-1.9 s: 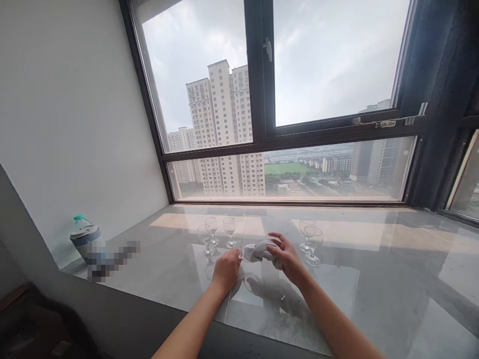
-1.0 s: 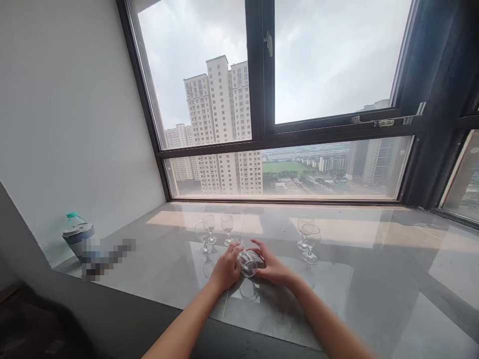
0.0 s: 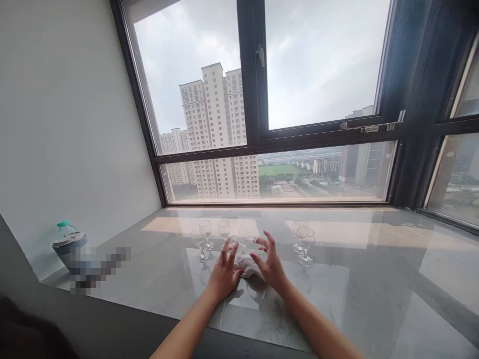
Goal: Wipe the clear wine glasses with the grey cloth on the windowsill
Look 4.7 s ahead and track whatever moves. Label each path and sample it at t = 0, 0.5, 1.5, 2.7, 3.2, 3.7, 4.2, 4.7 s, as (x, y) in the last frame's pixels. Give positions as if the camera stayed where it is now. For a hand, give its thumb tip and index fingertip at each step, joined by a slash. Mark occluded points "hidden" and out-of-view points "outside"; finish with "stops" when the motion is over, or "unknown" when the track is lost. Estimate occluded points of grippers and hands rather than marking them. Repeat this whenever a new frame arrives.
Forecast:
grey cloth: (247, 263) (250, 267) (252, 264) (242, 262) (243, 260) (247, 259) (249, 254) (262, 248)
clear wine glass: (253, 247) (268, 247) (323, 267) (314, 261) stops
clear wine glass: (199, 243) (199, 243) (199, 243) (199, 243) (200, 244) (208, 249) (216, 244) (231, 245)
left hand: (238, 269)/(238, 244) (239, 269)/(236, 245) (239, 266)/(236, 247) (216, 260)/(211, 253) (214, 258)/(208, 253) (215, 255)/(218, 258) (217, 255)/(218, 257) (224, 258)/(230, 255)
right hand: (253, 254)/(264, 232) (266, 246)/(279, 230) (306, 254)/(332, 247) (250, 263)/(250, 240) (254, 267)/(244, 248) (256, 267)/(247, 245) (259, 260)/(252, 244) (265, 246)/(263, 233)

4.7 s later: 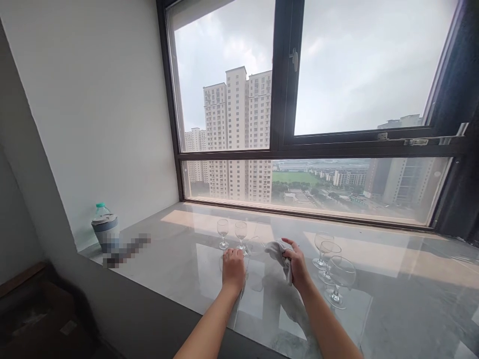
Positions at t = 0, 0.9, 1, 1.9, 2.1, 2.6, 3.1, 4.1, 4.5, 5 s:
grey cloth: (280, 255) (279, 252) (278, 252) (270, 255) (269, 253) (268, 256) (269, 253) (259, 276) (267, 283) (264, 280)
clear wine glass: (249, 246) (255, 251) (255, 252) (259, 254) (259, 253) (259, 256) (259, 254) (245, 242) (255, 252) (268, 241)
left hand: (239, 258)/(244, 257) (241, 260)/(248, 260) (242, 260)/(248, 261) (245, 258)/(249, 261) (244, 258)/(248, 261) (246, 261)/(251, 261) (247, 261)/(251, 264) (246, 255)/(247, 251) (257, 270)/(252, 258) (258, 272)/(248, 243)
right hand: (283, 253)/(281, 240) (284, 249)/(282, 237) (283, 249)/(281, 238) (277, 246)/(276, 239) (274, 249)/(282, 242) (273, 256)/(273, 244) (273, 251)/(279, 241) (256, 265)/(254, 248) (258, 259)/(263, 237) (269, 244)/(281, 233)

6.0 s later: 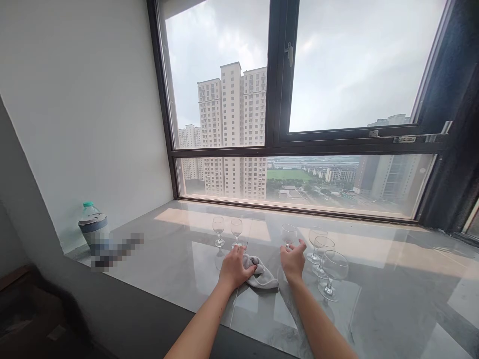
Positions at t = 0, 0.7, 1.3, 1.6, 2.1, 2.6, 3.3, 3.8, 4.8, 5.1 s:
grey cloth: (260, 275) (259, 273) (253, 268) (252, 262) (266, 246) (268, 244) (272, 237) (271, 243) (265, 254) (264, 252)
clear wine glass: (237, 230) (237, 230) (237, 230) (237, 230) (237, 230) (237, 235) (245, 237) (250, 246) (254, 253) (254, 253)
left hand: (254, 267)/(247, 250) (254, 266)/(246, 250) (254, 264)/(242, 246) (252, 257)/(242, 246) (249, 255)/(241, 247) (250, 258)/(243, 253) (234, 261)/(243, 258) (236, 260)/(242, 262) (236, 263)/(243, 257) (241, 260)/(244, 256)
right hand: (284, 246)/(299, 239) (285, 245)/(299, 240) (254, 272)/(251, 252) (262, 271)/(251, 258) (273, 251)/(273, 243) (274, 248)/(273, 240) (278, 244)/(279, 233) (279, 246)/(276, 238) (268, 254)/(263, 244) (269, 254)/(270, 237)

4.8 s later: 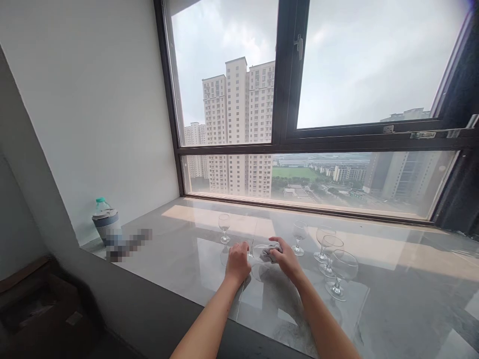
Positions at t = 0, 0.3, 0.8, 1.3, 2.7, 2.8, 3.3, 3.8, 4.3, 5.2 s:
grey cloth: (271, 251) (270, 249) (271, 245) (271, 244) (260, 267) (262, 270) stops
clear wine glass: (260, 250) (260, 250) (262, 248) (262, 247) (254, 251) (257, 254) (262, 244) (296, 241) (301, 244) (301, 250)
left hand: (242, 260)/(249, 253) (247, 256)/(250, 252) (250, 255)/(253, 250) (253, 255)/(255, 250) (248, 252)/(253, 248) (251, 253)/(255, 250) (254, 257)/(253, 246) (255, 257)/(253, 245) (256, 257)/(253, 246) (253, 252)/(249, 244)
right hand: (274, 252)/(269, 241) (275, 252)/(276, 234) (271, 247)/(274, 236) (272, 242)/(284, 227) (256, 263)/(256, 243) (254, 261)/(258, 240) (259, 250)/(268, 229) (288, 239)/(309, 236) (294, 240)/(313, 237) (270, 248)/(274, 233)

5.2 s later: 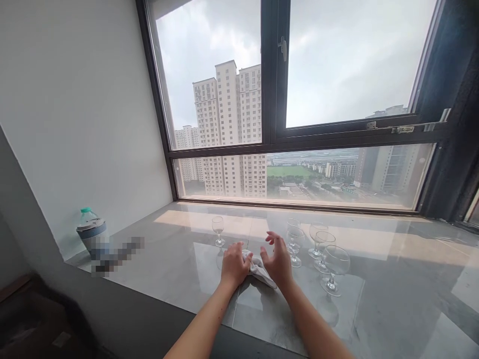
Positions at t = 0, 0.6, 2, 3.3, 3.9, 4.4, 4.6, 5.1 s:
grey cloth: (259, 271) (249, 256) (265, 247) (253, 252) (258, 251) (245, 259) (243, 259) (253, 273)
clear wine glass: (219, 230) (218, 230) (238, 247) (244, 252) (226, 233) (222, 234) (224, 233) (249, 242)
left hand: (248, 254)/(244, 246) (225, 247)/(224, 241) (228, 259)/(233, 267) (230, 266)/(235, 273) (231, 263)/(233, 241) (234, 270)/(234, 237) (234, 270)/(236, 238) (242, 274)/(254, 267)
right hand: (265, 248)/(268, 234) (260, 264)/(254, 245) (272, 242)/(271, 236) (258, 252)/(260, 235) (264, 251)/(265, 240) (248, 261)/(248, 246) (247, 267)/(244, 246) (247, 250)/(260, 230)

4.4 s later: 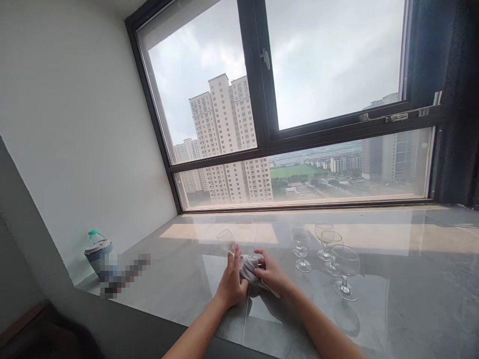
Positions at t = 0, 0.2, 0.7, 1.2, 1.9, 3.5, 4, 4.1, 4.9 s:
grey cloth: (251, 267) (249, 268) (262, 282) (260, 277) (254, 268) (248, 268) stops
clear wine glass: (226, 243) (228, 242) (254, 249) (274, 241) (306, 268) stops
smartphone: (117, 285) (117, 285) (117, 285) (117, 285) (117, 285) hidden hidden outside outside
left hand: (241, 280)/(238, 246) (241, 280)/(240, 247) (249, 284)/(262, 276) (248, 278)/(258, 271) (236, 273)/(244, 258) unknown
right hand: (254, 269)/(253, 253) (254, 276)/(249, 254) (251, 258)/(264, 236) (269, 244)/(290, 229) (291, 260)/(317, 250) (298, 269)/(307, 255) outside/(242, 344) unknown

